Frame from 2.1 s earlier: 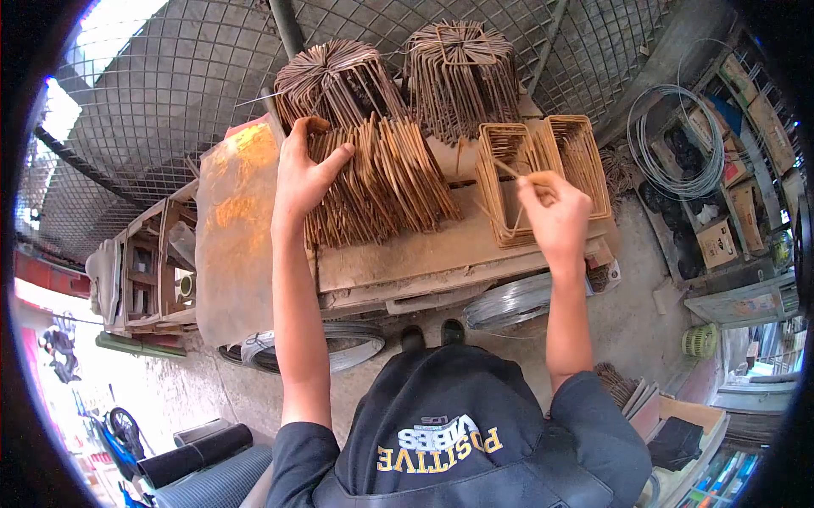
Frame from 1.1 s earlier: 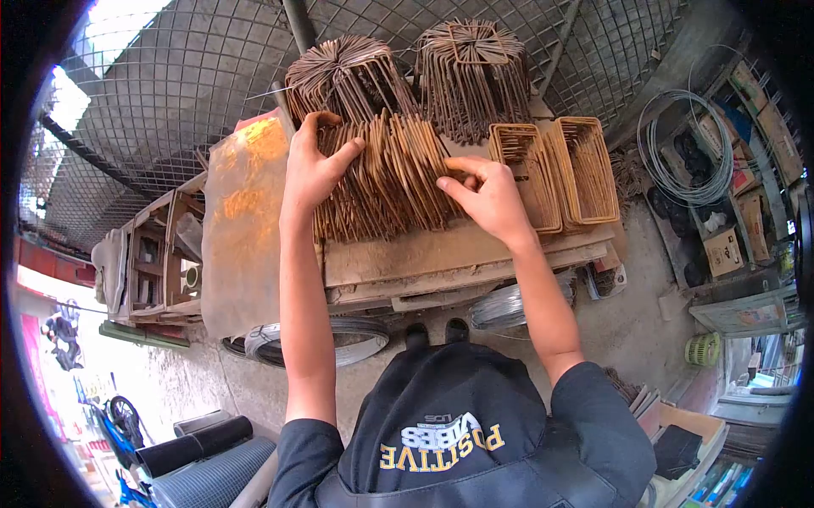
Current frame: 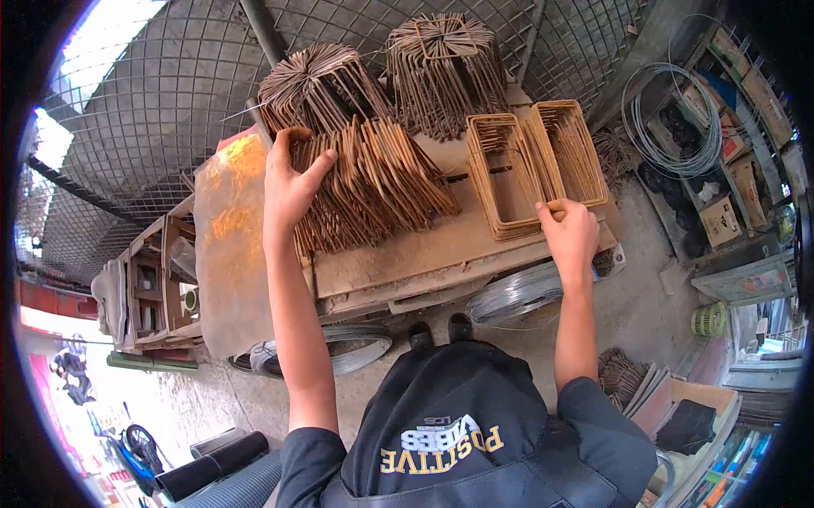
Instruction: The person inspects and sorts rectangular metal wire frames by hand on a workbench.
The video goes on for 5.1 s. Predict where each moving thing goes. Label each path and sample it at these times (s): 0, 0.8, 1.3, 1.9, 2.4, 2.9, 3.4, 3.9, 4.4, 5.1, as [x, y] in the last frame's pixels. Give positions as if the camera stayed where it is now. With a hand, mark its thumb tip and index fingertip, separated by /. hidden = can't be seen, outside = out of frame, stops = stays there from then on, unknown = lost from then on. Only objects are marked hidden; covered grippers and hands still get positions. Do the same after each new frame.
rusty rectangular wire frame: [539, 165] [537, 159] [507, 161] [479, 175] [443, 176] [443, 177] [443, 170] [440, 172] stops
right hand: [541, 203]/[549, 211] [545, 201]/[554, 210] [549, 180]/[546, 186] [488, 165]/[493, 145] [426, 133]/[429, 116] [419, 170]/[423, 160] [431, 151]/[429, 146] [431, 163]/[431, 152] [427, 166]/[430, 159] [415, 182]/[425, 157]

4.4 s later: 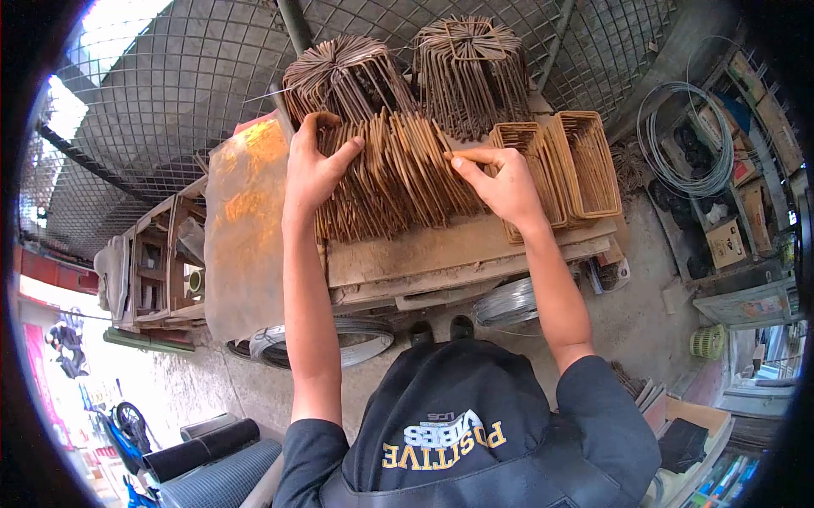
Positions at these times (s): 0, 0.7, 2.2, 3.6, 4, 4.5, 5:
rusty rectangular wire frame: hidden hidden [557, 170] [493, 177] [470, 180] [479, 164] [480, 159]
right hand: [453, 163]/[455, 157] [439, 178]/[450, 154] [566, 211]/[570, 214] [484, 134]/[485, 129] [466, 153]/[468, 135] [473, 156]/[479, 156] [479, 143]/[486, 137]

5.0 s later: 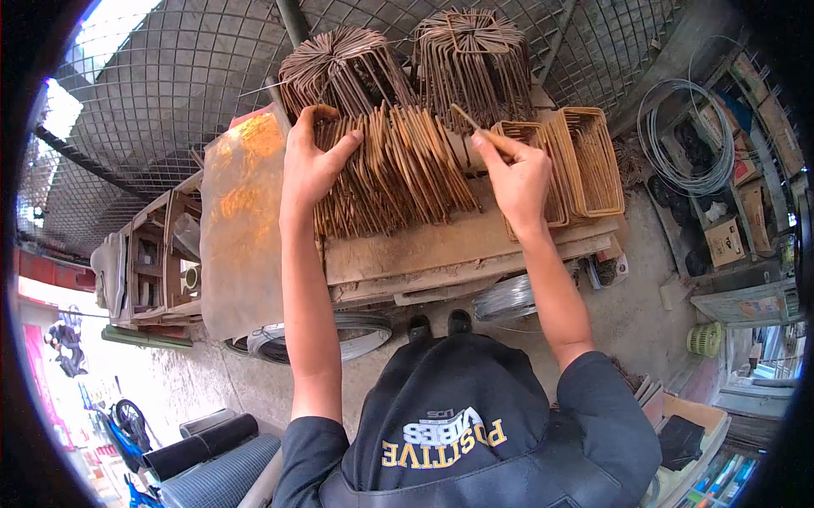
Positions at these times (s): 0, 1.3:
right hand: [481, 139]/[489, 133] [479, 156]/[480, 152]

